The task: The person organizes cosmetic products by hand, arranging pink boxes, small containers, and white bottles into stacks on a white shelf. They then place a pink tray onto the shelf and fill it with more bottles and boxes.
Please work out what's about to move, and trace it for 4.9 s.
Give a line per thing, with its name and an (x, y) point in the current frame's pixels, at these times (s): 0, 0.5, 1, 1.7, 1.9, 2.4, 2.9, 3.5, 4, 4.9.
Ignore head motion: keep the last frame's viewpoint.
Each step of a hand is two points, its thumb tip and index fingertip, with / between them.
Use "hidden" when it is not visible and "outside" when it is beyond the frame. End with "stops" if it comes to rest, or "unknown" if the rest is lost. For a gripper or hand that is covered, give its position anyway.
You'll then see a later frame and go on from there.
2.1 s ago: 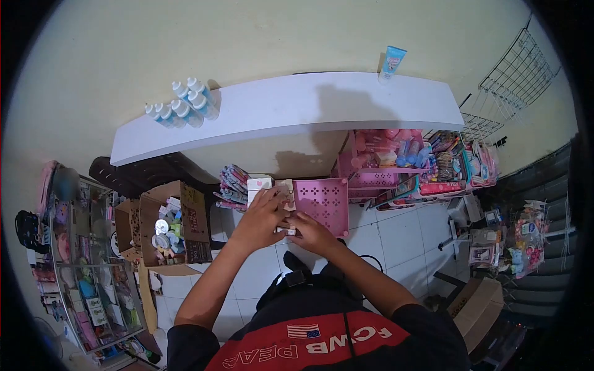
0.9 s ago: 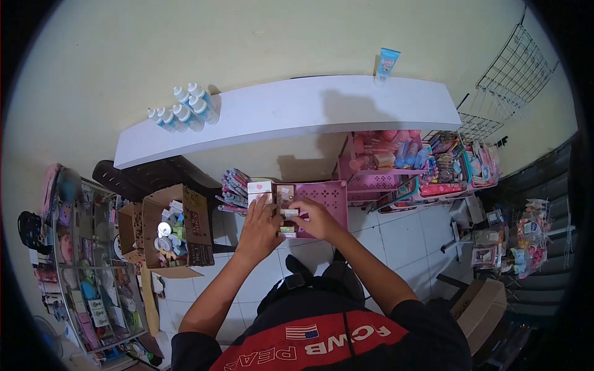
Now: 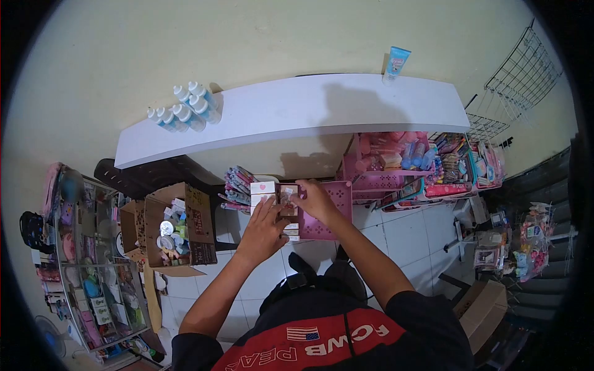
small beige cosmetic box: (289, 194) (289, 197) (293, 219) (292, 221) (292, 221) (292, 221) (292, 221) (292, 221) (292, 221) hidden
small beige cosmetic box: hidden hidden (289, 195) (286, 193) (288, 198) (292, 213) (292, 215) (292, 215) (292, 215) hidden
small beige cosmetic box: hidden hidden hidden hidden hidden (289, 194) (289, 196) (286, 196) (289, 209) hidden
left hand: (287, 239)/(288, 222) (285, 222)/(285, 206) (285, 222)/(291, 212) (281, 222)/(287, 216) (281, 224)/(288, 218) (283, 227)/(288, 219) (287, 228)/(288, 218) (284, 229)/(285, 218) (291, 248)/(291, 217) (291, 225)/(294, 188)
right hand: (291, 198)/(295, 182) (293, 203)/(298, 192) (297, 224)/(297, 214) (290, 200)/(289, 184) (293, 205)/(291, 195) (298, 220)/(295, 211) (297, 194)/(301, 187) (291, 202)/(293, 194) (302, 218)/(290, 204) (304, 205)/(301, 191)

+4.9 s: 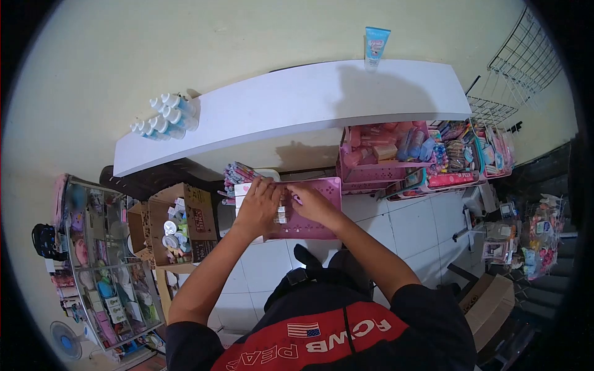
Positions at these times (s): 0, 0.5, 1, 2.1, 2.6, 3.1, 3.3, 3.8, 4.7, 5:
left hand: (278, 225)/(279, 187) (271, 217)/(276, 176) (270, 218)/(273, 175) (265, 217)/(259, 188) (258, 228)/(251, 204) (264, 229)/(258, 207) (269, 226)/(265, 205) (266, 212)/(262, 187) (273, 218)/(261, 183) (273, 221)/(262, 185)
right hand: (292, 203)/(288, 189) (285, 213)/(283, 183) (288, 207)/(283, 185) (298, 219)/(297, 192) (279, 217)/(269, 176) (280, 219)/(268, 176) (280, 221)/(269, 178) (282, 223)/(269, 175) (286, 221)/(290, 193) (287, 227)/(292, 218)

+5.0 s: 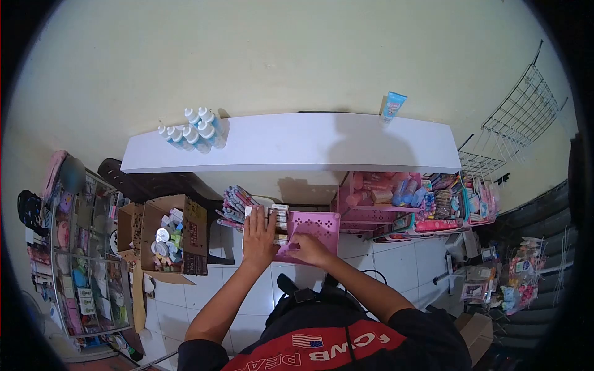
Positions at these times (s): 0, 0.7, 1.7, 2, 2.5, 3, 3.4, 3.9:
left hand: (276, 245)/(273, 211) (273, 236)/(273, 207) (275, 248)/(275, 214) (274, 242)/(274, 210) (276, 238)/(279, 203) stops
right hand: (287, 253)/(292, 245) (283, 245)/(287, 242) (296, 241)/(302, 235) (292, 249)/(296, 229) (276, 245)/(288, 211) (278, 249)/(289, 212) (276, 246)/(293, 203) (280, 252)/(296, 210)

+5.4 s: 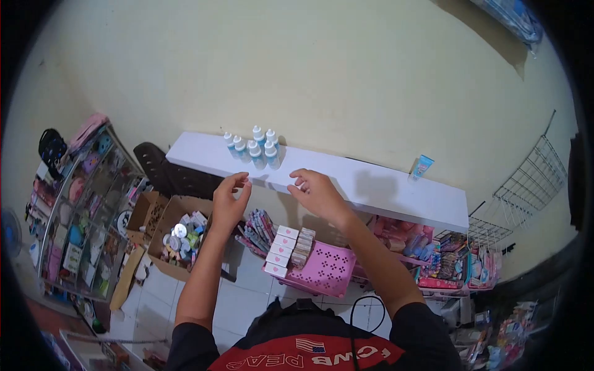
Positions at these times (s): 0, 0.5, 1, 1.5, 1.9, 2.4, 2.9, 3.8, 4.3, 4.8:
white and blue bottle: (256, 154) (257, 153) (257, 152) (308, 219) (326, 243) (322, 242) (321, 244) (319, 245) hidden hidden
white and blue bottle: (271, 155) (273, 150) (279, 154) (336, 220) (347, 248) (335, 246) (328, 246) stops
left hand: (249, 185)/(246, 175) (258, 150)/(257, 135) (261, 152)/(262, 142) (311, 218)/(315, 206) (327, 249)/(332, 239) (322, 246)/(327, 238) (318, 248)/(323, 241) (317, 244)/(321, 232) (284, 209)/(285, 199) (227, 144)/(226, 138)
right hand: (289, 189)/(292, 177) (269, 149)/(275, 139) (273, 154)/(278, 144) (335, 222)/(343, 212) (345, 251)/(351, 244) (332, 250)/(338, 243) (327, 251)/(332, 241) (333, 252)/(340, 240) (318, 221)/(323, 212) (252, 156)/(256, 146)

